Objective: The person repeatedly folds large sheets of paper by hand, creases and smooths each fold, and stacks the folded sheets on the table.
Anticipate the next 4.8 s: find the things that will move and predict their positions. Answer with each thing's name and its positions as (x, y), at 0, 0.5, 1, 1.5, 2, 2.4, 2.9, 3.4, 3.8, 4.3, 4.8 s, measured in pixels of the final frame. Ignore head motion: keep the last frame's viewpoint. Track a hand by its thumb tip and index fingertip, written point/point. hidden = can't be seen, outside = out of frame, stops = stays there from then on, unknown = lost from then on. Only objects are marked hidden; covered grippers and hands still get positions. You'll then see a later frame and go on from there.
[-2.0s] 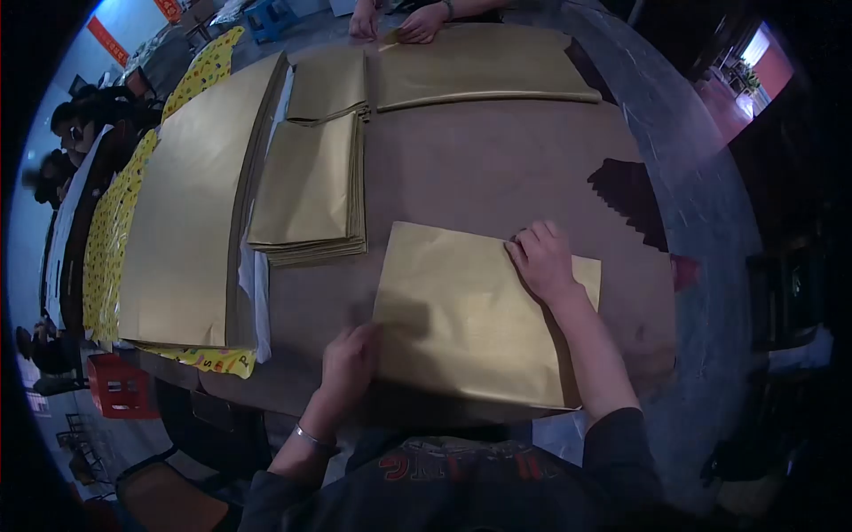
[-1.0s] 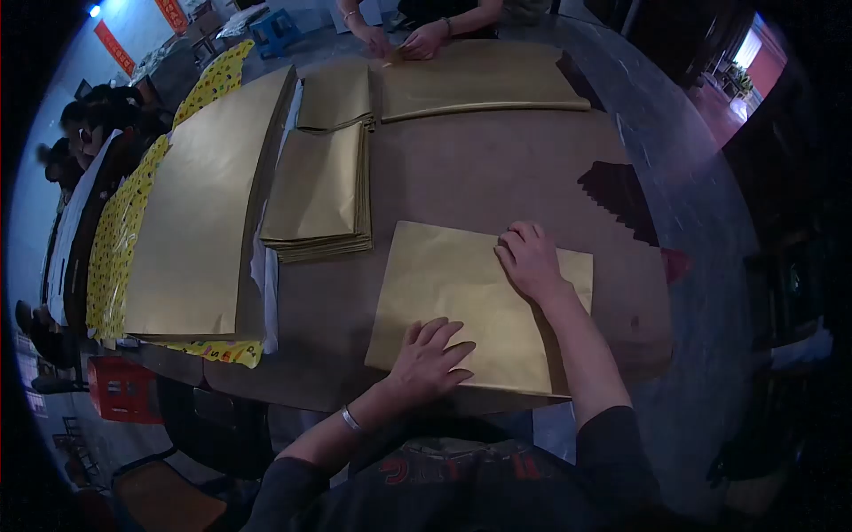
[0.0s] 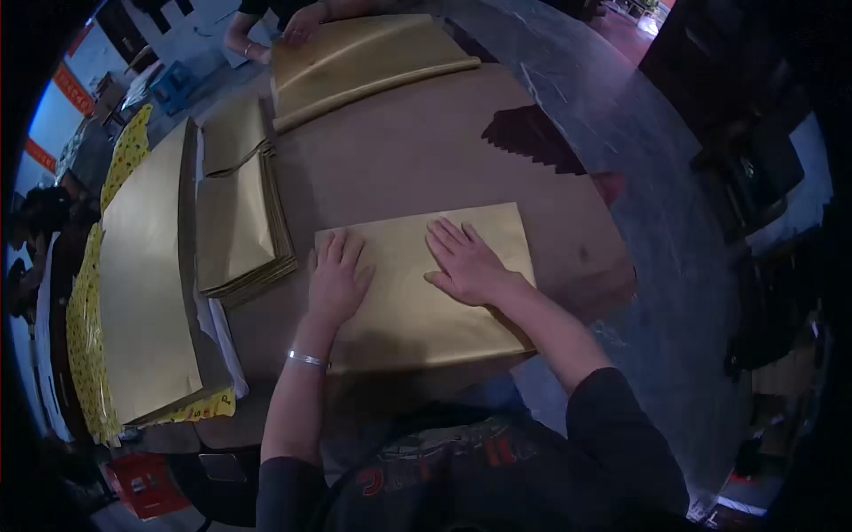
folded gold paper sheet: (423, 290) (429, 288) (424, 293) (433, 291) (442, 301) (451, 295) (429, 296) (422, 299) (419, 294) (432, 293) (434, 294)
left hand: (372, 270)/(360, 240) (476, 283)/(467, 246) (380, 334)/(361, 295) (371, 337)/(356, 297) (505, 300)/(514, 280) (529, 361)/(551, 328) (521, 359)/(517, 314) (340, 372)/(308, 347) (437, 324)/(421, 294) (363, 350)/(346, 320) (361, 347)/(341, 318)
right hand: (430, 277)/(432, 233) (491, 247)/(499, 209) (491, 246)/(498, 207) (464, 266)/(458, 228) (491, 239)/(485, 209) (490, 240)/(487, 210) (492, 237)/(487, 207) (491, 234)/(486, 204) (493, 235)/(486, 204) (328, 351)/(333, 306) (443, 340)/(456, 299)

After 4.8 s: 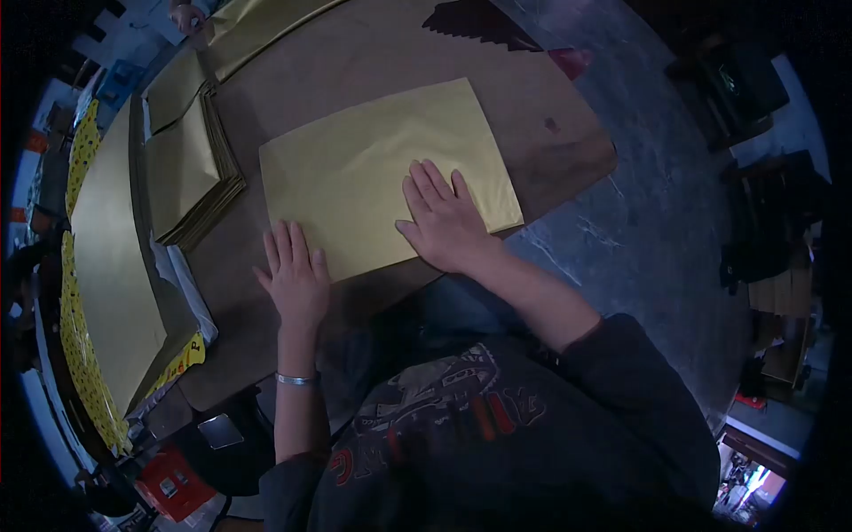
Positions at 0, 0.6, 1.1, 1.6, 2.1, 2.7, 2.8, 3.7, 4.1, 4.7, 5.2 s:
folded gold paper sheet: (386, 177) (382, 176) (375, 178) (274, 101) (277, 42) (400, 245) (401, 246) (375, 186) (369, 187) stops
left hand: (317, 252)/(292, 225) (317, 256)/(297, 231) (316, 280)/(317, 265) (243, 219)/(225, 168) (215, 105)/(221, 82) (346, 318)/(352, 310) (344, 319)/(349, 313) (319, 242)/(309, 219) (314, 241)/(308, 226) (313, 239)/(303, 218) (312, 244)/(309, 228)
right hand: (403, 225)/(411, 178) (509, 203)/(527, 162) (366, 284)/(352, 245) (364, 94)/(383, 97) outside (500, 248)/(481, 233) (502, 249)/(482, 235) (464, 183)/(463, 170) (453, 177)/(460, 169) (452, 178)/(459, 168) (457, 183)/(460, 174)

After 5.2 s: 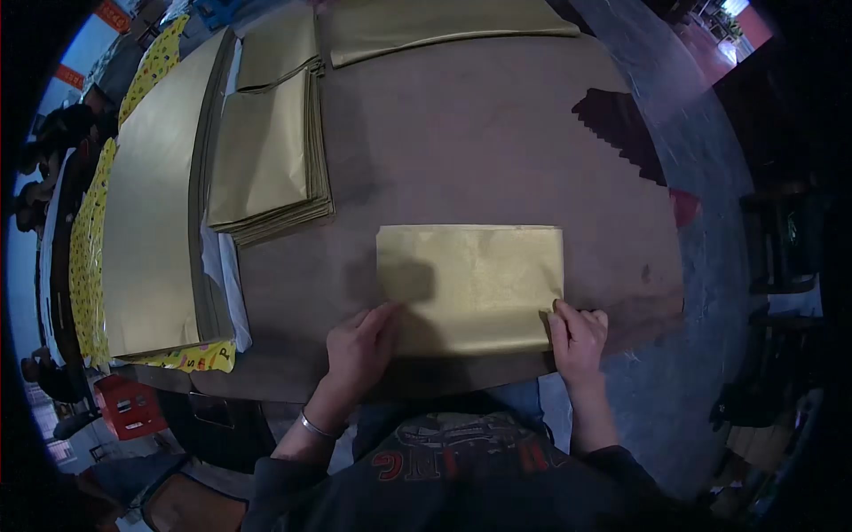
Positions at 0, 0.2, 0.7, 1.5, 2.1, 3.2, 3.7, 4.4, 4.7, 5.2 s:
left hand: (394, 322)/(397, 305) (392, 318)/(394, 304) (396, 314)/(396, 295) (487, 239)/(486, 228) (487, 238)/(485, 228) (489, 233)/(489, 226) (534, 347)/(551, 331) (491, 347)/(480, 302) (411, 344)/(396, 304) (408, 341)/(395, 300)
right hand: (552, 315)/(557, 305) (552, 315)/(559, 305) (553, 312)/(558, 303) (552, 316)/(559, 307) (567, 273)/(573, 261) (504, 278)/(507, 234) (516, 261)/(512, 218) unknown

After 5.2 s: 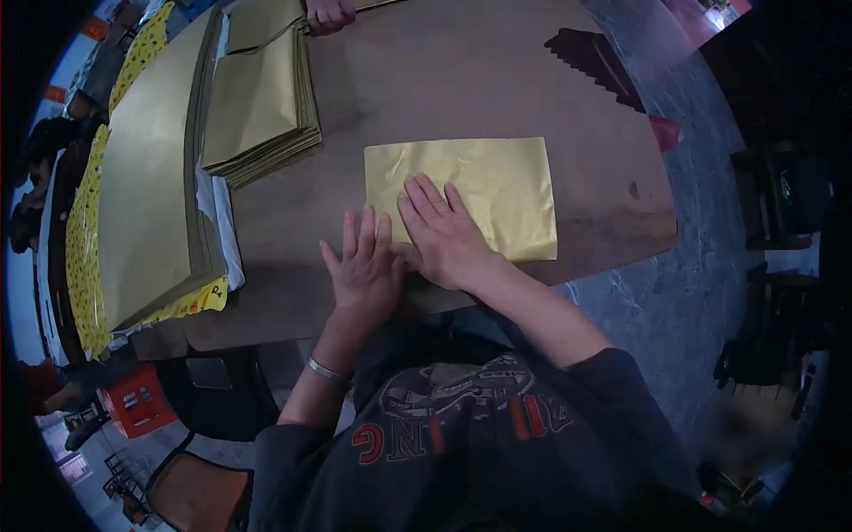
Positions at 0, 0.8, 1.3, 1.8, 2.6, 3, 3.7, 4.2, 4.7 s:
folded gold paper sheet: (462, 199) (461, 203) (453, 193) (456, 141) (219, 39) (245, 99) (246, 88) (246, 89) (237, 103)
left hand: (399, 258)/(383, 214) (445, 282)/(456, 248) (429, 245)/(440, 217) (371, 183)/(386, 170) (172, 69)/(183, 54) (162, 120)/(164, 102) (250, 159)/(247, 119) (243, 157)/(226, 115) (168, 195)/(162, 177)
right hand: (400, 247)/(404, 196) (531, 210)/(544, 168) (537, 209)/(545, 171) (541, 157)/(553, 111) (302, 9)/outside (291, 81)/(279, 77) (287, 83)/(282, 66) (278, 114)/(289, 92) (270, 126)/(278, 96)

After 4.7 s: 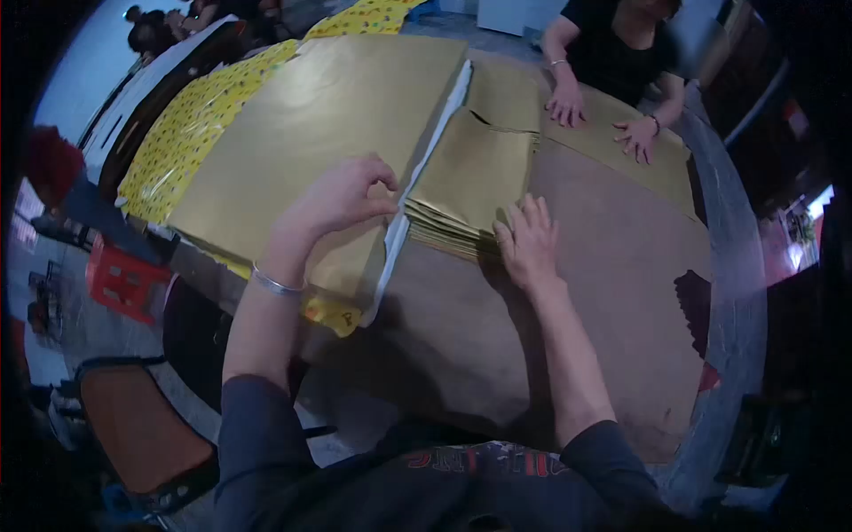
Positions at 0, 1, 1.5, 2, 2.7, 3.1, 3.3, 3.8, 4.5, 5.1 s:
large gold paper sheet: (319, 140) (319, 140) (319, 140) (319, 140) (319, 140) (319, 140) (319, 140) (319, 140) (320, 145) (330, 124)
left hand: (391, 215)/(391, 189) (320, 258)/(317, 254) (321, 258)/(316, 253) (307, 261)/(305, 257) (293, 243)/(291, 243) (329, 277)/(322, 268) (328, 270)/(323, 267) (324, 262)/(320, 261) (290, 268)/(286, 238) (239, 217)/(242, 207)
right hand: (495, 229)/(511, 206) (363, 277)/(352, 257) (355, 293)/(342, 256) (352, 256)/(354, 245) (351, 239)/(359, 234) (348, 230)/(361, 229) (348, 231)/(360, 230) (353, 234)/(362, 231) (361, 259)/(353, 243) (342, 226)/(336, 211)

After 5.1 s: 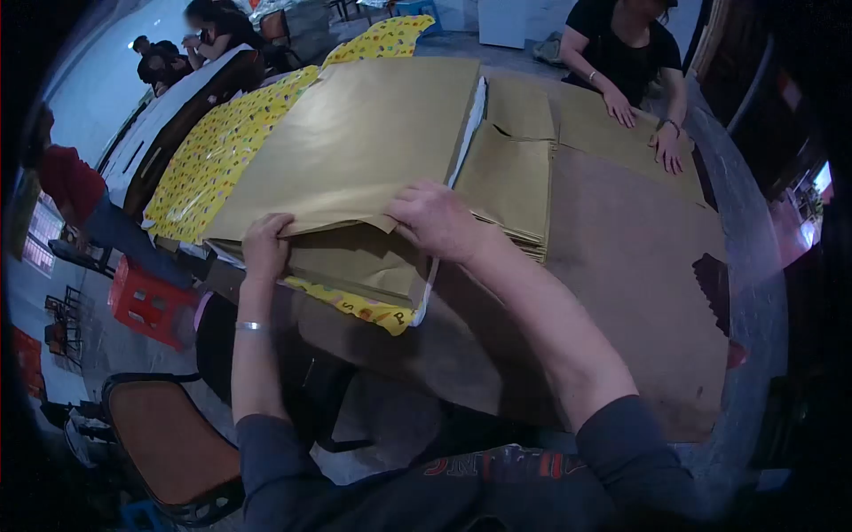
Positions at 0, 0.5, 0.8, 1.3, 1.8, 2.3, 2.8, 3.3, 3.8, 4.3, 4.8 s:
large gold paper sheet: (362, 144) (346, 21) (404, 17) (568, 107) (596, 232) (628, 242) (634, 246) (672, 262) (689, 262) (672, 258) (709, 296)
left hand: (286, 229)/(289, 219) (109, 81)/(108, 67) (61, 151)/(56, 139) (75, 137)/(70, 125) unknown

